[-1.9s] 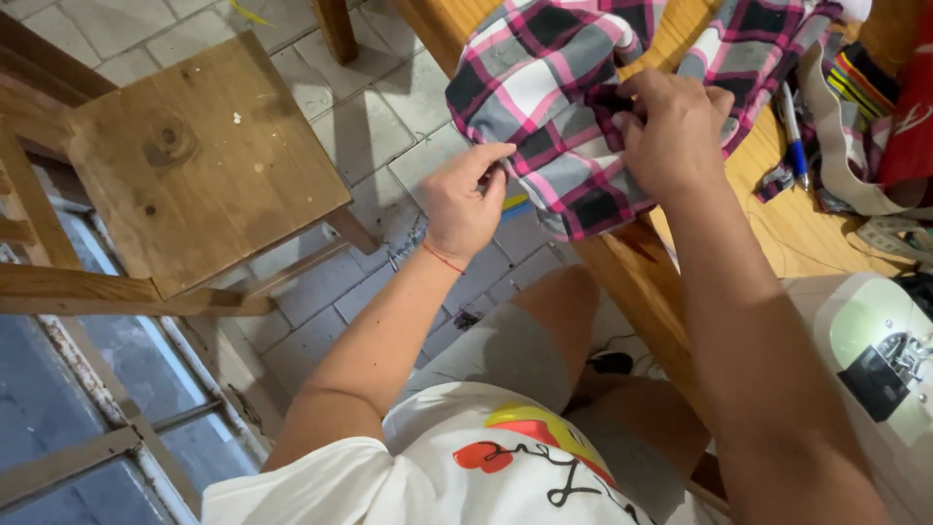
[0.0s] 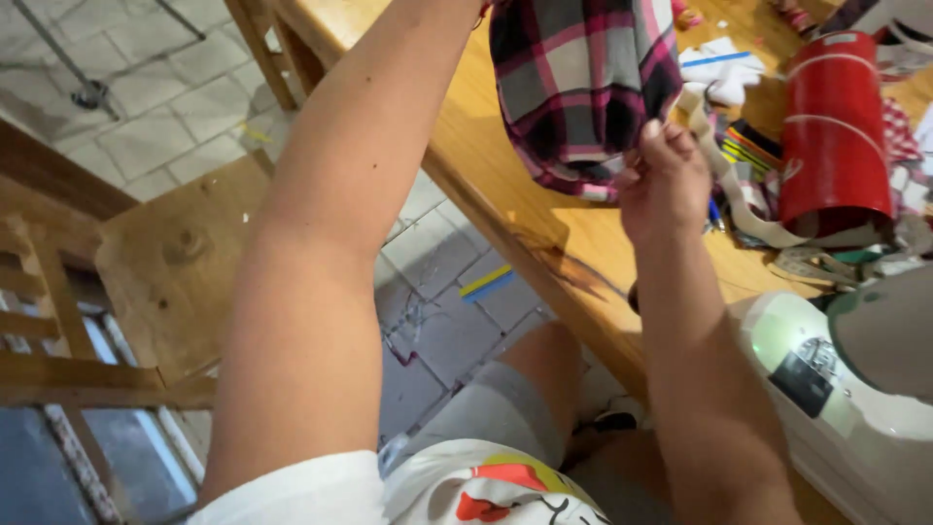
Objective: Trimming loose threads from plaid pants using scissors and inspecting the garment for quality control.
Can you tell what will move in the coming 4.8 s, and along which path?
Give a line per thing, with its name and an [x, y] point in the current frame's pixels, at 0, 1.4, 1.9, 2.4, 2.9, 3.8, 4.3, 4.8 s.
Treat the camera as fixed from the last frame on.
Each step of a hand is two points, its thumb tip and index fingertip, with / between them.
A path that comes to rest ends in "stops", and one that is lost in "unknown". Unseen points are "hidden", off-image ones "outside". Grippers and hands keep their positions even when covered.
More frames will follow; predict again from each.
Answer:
pink, grey and black plaid pants: [583, 88] [623, 146] [646, 232] [685, 224] [662, 248] [653, 275] [680, 270] [689, 274]
right hand: [646, 122]/[654, 133] [729, 212]/[718, 197] [716, 249]/[706, 233] [756, 292]/[717, 296] [699, 338]/[672, 338] [685, 413]/[675, 406] [726, 358]/[718, 366] [696, 378]/[720, 389]

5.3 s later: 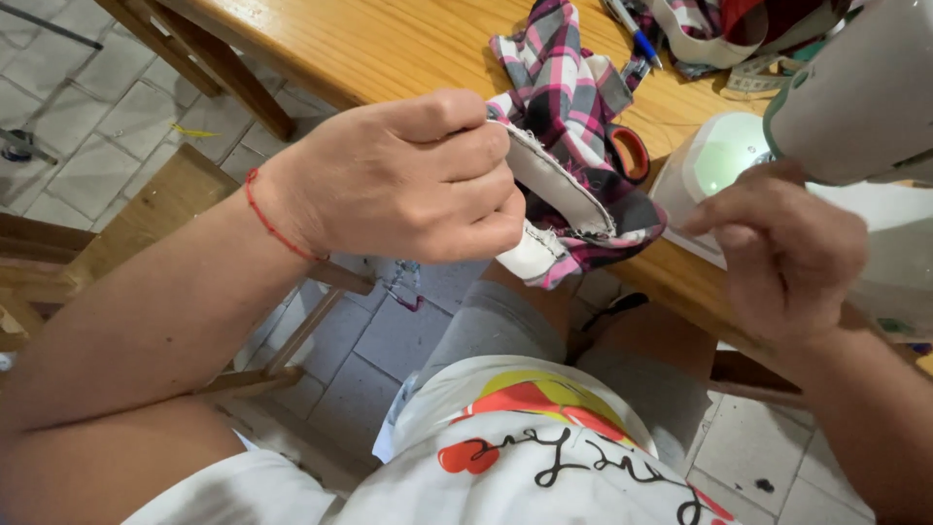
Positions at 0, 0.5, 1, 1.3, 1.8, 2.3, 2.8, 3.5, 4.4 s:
pink, grey and black plaid pants: [571, 139] [559, 124] [555, 111] [555, 134] [553, 129] [556, 135] [553, 144] [550, 165] [579, 194]
left hand: [502, 171]/[483, 194] [525, 190]/[503, 201] [553, 208]/[514, 221] [448, 174]/[425, 197] [514, 150]/[460, 180] [498, 165]/[463, 194] [443, 204]/[479, 219] [478, 138]/[516, 157] [502, 288]/[484, 298]
right hand: [731, 225]/[690, 221] [598, 235]/[561, 229] [572, 230]/[557, 230] [683, 211]/[636, 197] [632, 199]/[622, 198] [642, 211]/[659, 176] [664, 207]/[664, 175] [620, 338]/[613, 335] [773, 288]/[754, 276]

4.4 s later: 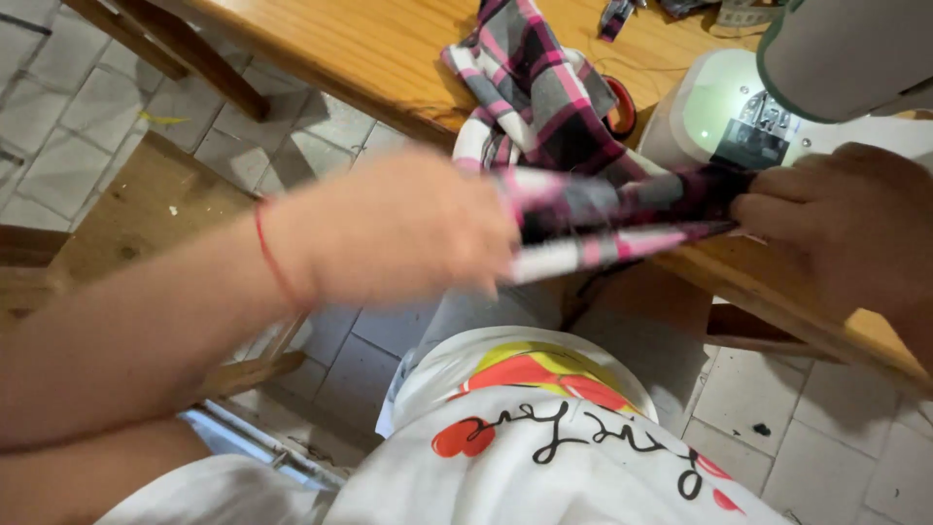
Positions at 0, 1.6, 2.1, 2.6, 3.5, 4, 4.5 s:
pink, grey and black plaid pants: [569, 153] hidden hidden outside outside outside outside

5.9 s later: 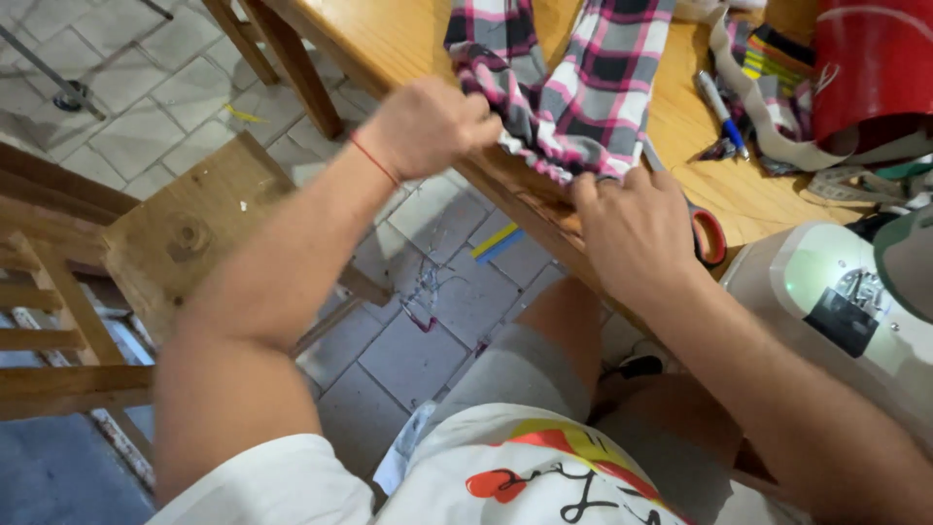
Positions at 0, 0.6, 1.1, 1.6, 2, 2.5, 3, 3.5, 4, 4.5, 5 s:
pink, grey and black plaid pants: [569, 95] outside outside outside [579, 138] [583, 117] [611, 133] [625, 147] [626, 152] [628, 148] [614, 142]
left hand: [481, 112]/[466, 137] outside unknown
right hand: [604, 220]/[591, 184] outside unknown

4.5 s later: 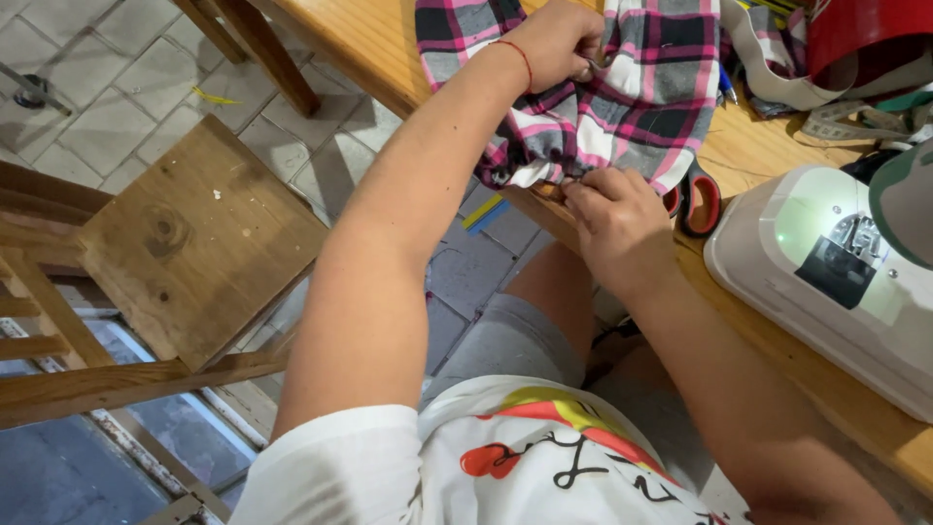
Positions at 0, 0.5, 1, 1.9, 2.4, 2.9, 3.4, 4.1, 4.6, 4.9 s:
pink, grey and black plaid pants: [605, 99] [585, 93] [584, 96] [581, 99] [580, 98] [576, 105] [596, 105] [597, 100] [594, 108] [573, 111]
left hand: [585, 74]/[579, 60] [557, 181]/[557, 183] [550, 166]/[551, 175] [562, 165]/[546, 166] [553, 167]/[553, 173] [536, 198]/[548, 181] [566, 82]/[564, 92] [575, 83]/[564, 71] [574, 65]/[562, 56] [577, 227]/[576, 204]
right hand: [571, 194]/[568, 190] [581, 190]/[585, 197] [573, 181]/[579, 180] [569, 178]/[569, 172] [570, 184]/[576, 182] [558, 217]/[561, 181] [549, 199]/[565, 210] [571, 202]/[564, 196] [567, 207]/[559, 199] [564, 214]/[572, 209]

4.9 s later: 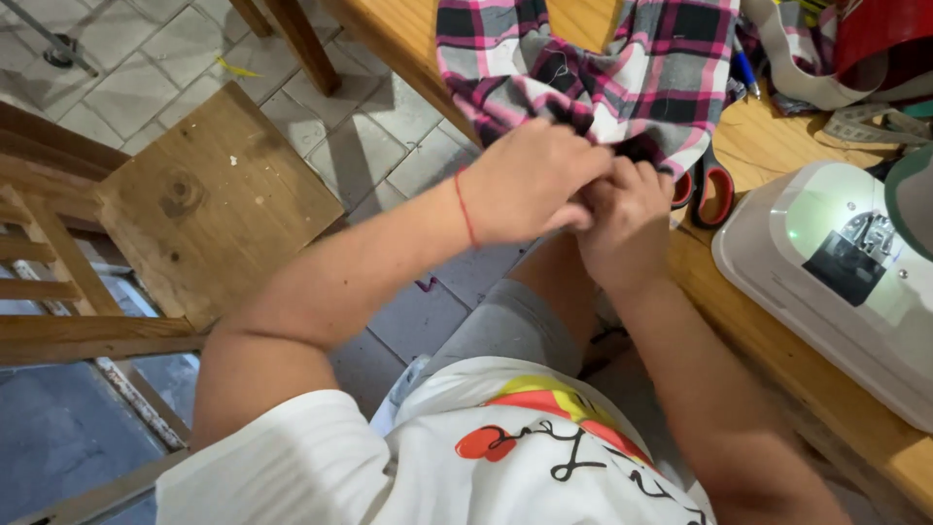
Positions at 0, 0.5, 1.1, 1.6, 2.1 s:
pink, grey and black plaid pants: [598, 85] outside outside outside outside
left hand: [591, 203]/[593, 178] [559, 47]/[539, 72] outside outside [572, 4]/outside
right hand: [579, 191]/[588, 187] outside outside outside outside

